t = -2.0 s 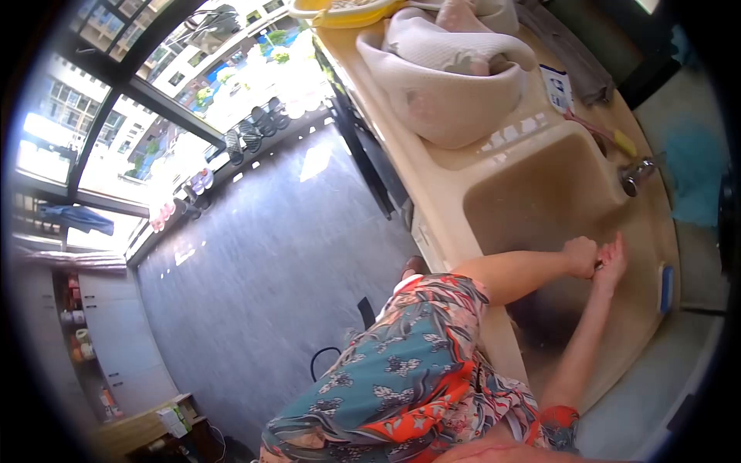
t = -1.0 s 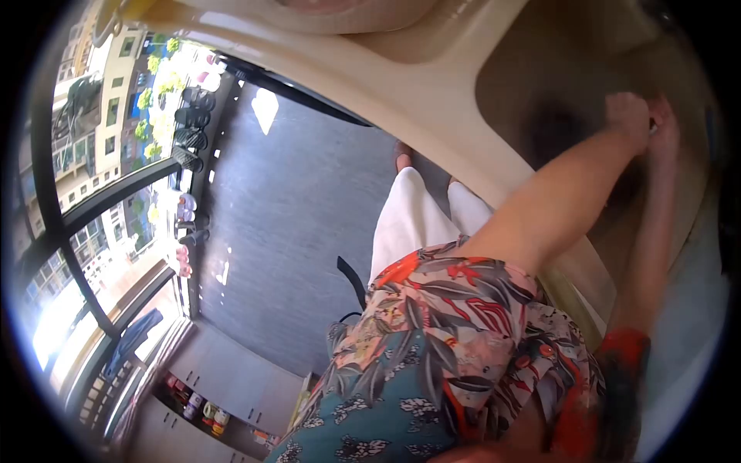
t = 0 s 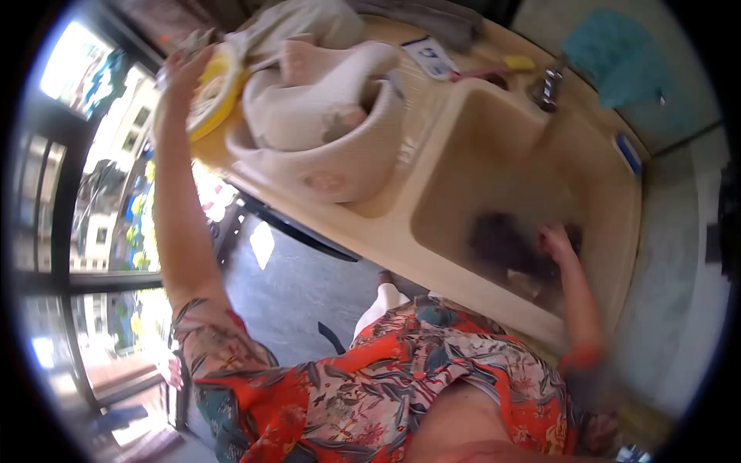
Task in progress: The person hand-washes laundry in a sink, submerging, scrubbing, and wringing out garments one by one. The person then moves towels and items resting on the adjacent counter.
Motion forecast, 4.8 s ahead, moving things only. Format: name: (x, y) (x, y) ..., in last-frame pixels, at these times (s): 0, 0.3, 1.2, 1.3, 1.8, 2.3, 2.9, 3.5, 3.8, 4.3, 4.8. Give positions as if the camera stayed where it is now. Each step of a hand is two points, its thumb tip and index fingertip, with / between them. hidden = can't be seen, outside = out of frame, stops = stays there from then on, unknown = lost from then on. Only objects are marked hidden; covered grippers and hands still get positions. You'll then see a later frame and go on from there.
beige stocking socks: (521, 281) (521, 281) (521, 214) (500, 208) (462, 219) (486, 190) (486, 204) (480, 193) (483, 197) (480, 190) (478, 182)
dark and white socks: (191, 49) hidden hidden hidden hidden hidden hidden hidden hidden hidden (196, 106)
left hand: (209, 47)/(182, 55) (241, 51)/(230, 40) (542, 219)/(537, 215) (519, 213)/(516, 212) (484, 218)/(480, 217) (510, 212)/(506, 198) (508, 187)/(509, 182) (512, 173)/(514, 183) (516, 173)/(520, 184) (511, 157)/(524, 173) (479, 159)/(489, 157)
right hand: (536, 225)/(537, 232) (563, 229)/(563, 231) (563, 211)/(554, 205) (551, 200)/(545, 191) (519, 207)/(518, 202) (530, 186)/(531, 189) (521, 219)/(516, 219) (517, 162)/(514, 171) (517, 165)/(514, 177) (515, 175)/(518, 174) (426, 64)/(423, 62)

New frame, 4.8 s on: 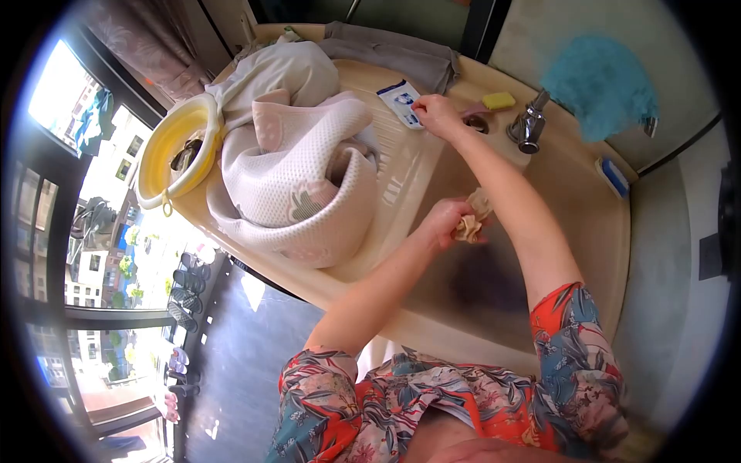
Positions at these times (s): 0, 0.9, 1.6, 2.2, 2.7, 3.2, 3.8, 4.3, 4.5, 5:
beige stocking socks: (470, 220) (461, 205) (508, 232) (517, 220) (505, 221) (501, 218) (510, 228) (514, 223) (508, 224) (520, 216)
small white soap piece: (417, 109) hidden hidden (525, 216) hidden hidden hidden hidden hidden hidden
left hand: (474, 208)/(483, 203) (462, 190)/(472, 183) (496, 199)/(509, 204) (509, 196)/(530, 201) (493, 202)/(506, 201) (494, 200)/(509, 194) (499, 201)/(516, 199) (505, 198)/(526, 198) (502, 194)/(523, 194) (510, 195)/(534, 196)
right hand: (416, 109)/(413, 106) (457, 149)/(456, 148) (506, 205)/(505, 199) (545, 185)/(523, 192) (500, 188)/(502, 198) (505, 177)/(507, 186) (500, 185)/(504, 194) (515, 171)/(514, 183) (520, 195)/(521, 205) (533, 173)/(535, 174)

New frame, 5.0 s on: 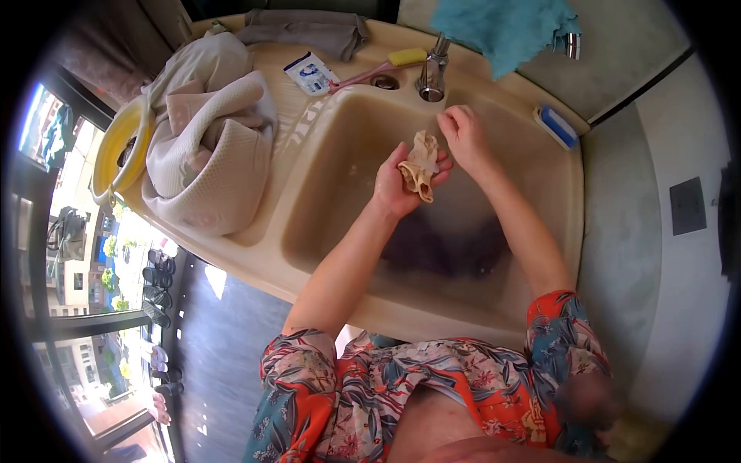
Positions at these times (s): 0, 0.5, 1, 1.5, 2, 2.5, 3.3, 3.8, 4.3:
beige stocking socks: (420, 166) (420, 184) (397, 167) (415, 164) (432, 169) (427, 171) (418, 173) (436, 173) (456, 173)
small white soap piece: hidden hidden (383, 100) (324, 77) hidden hidden hidden hidden hidden
left hand: (406, 144)/(435, 143) (411, 157)/(423, 155) (395, 159)/(404, 157) (422, 173)/(428, 170) (422, 154)/(424, 164) (382, 148)/(392, 154) (406, 145)/(408, 164) (414, 162)/(418, 156) (443, 185)/(439, 175)
right hand: (435, 119)/(440, 121) (417, 153)/(415, 149) (367, 106)/(366, 101) (324, 75)/(315, 64) (442, 161)/(429, 169) (383, 178)/(387, 183) (425, 133)/(427, 151) (463, 166)/(455, 163) (458, 162)/(450, 165)

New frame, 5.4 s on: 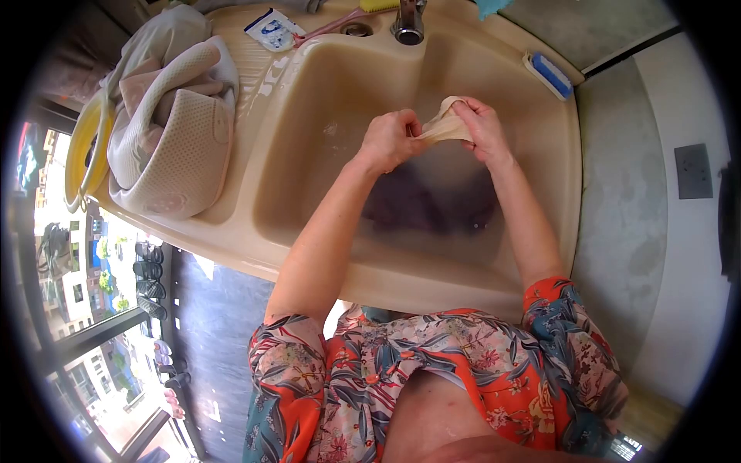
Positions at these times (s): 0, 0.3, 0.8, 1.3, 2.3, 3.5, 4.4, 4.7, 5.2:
beige stocking socks: (443, 125) (430, 139) (432, 135) (422, 119) (414, 126) (401, 132) (394, 120) (387, 132) (392, 126)
left hand: (426, 146)/(416, 134) (439, 141)/(433, 144) (424, 131)/(419, 119) (406, 118)/(406, 115) (409, 101)/(411, 109) (392, 96)/(401, 107) (374, 103)/(383, 103) (374, 98)/(390, 107) (350, 98)/(365, 108)
right hand: (457, 103)/(447, 104) (448, 103)/(439, 105) (434, 121)/(429, 123) (454, 120)/(454, 115) (441, 114)/(434, 110) (403, 83)/(390, 94) (399, 98)/(400, 97) (374, 81)/(380, 97) (350, 108)/(364, 118)

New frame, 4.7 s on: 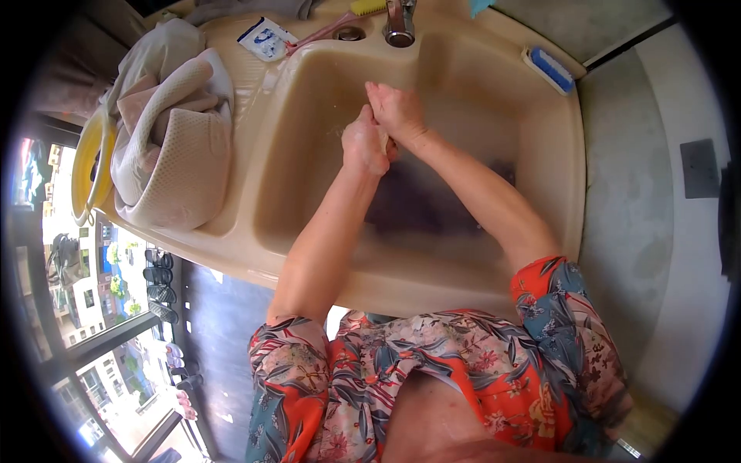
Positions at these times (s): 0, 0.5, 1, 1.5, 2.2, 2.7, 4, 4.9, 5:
beige stocking socks: (382, 138) (386, 132) (390, 126) (363, 134) (426, 137) (415, 157) hidden (415, 141) (413, 142)
left hand: (367, 104)/(384, 113) (343, 106)/(359, 115) (387, 116)/(380, 117) (352, 112)/(360, 110) (400, 135)/(400, 138) (403, 139)/(417, 146) (396, 142)/(402, 148) (391, 139)/(390, 137) (397, 140)/(394, 134)
right hand: (366, 87)/(374, 102) (341, 117)/(356, 126) (404, 133)/(407, 140) (345, 134)/(356, 134) (445, 127)/(442, 136) (382, 154)/(391, 157) (385, 152)/(391, 150) (440, 137)/(441, 123) (435, 160)/(434, 149)

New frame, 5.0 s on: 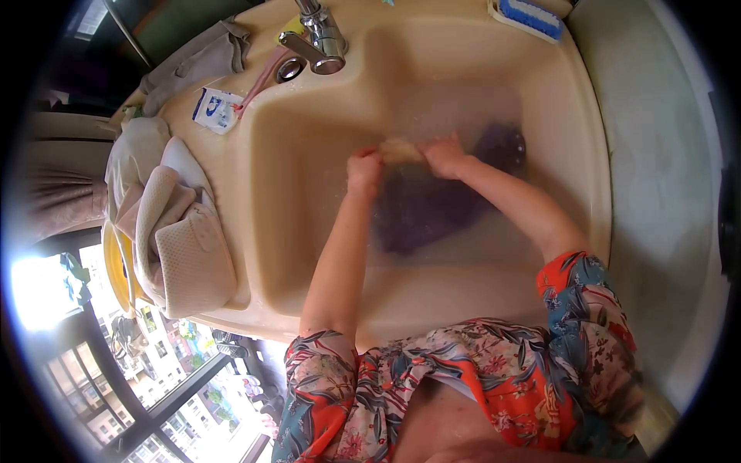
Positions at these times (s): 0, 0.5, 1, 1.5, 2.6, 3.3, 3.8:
beige stocking socks: (399, 150) (391, 152) (406, 177) (388, 181) (429, 186) (114, 281) hidden
left hand: (381, 156)/(377, 149) (410, 169)/(395, 143) (400, 187)/(386, 164) (404, 206)/(389, 206) (427, 193)/(421, 186) (115, 273)/(108, 272) (319, 212)/(323, 188)
right hand: (429, 161)/(425, 149) (402, 148)/(396, 135) (402, 179)/(401, 168) (406, 192)/(391, 173) (427, 216)/(423, 208) (466, 192)/(462, 177) (477, 143)/(481, 131)

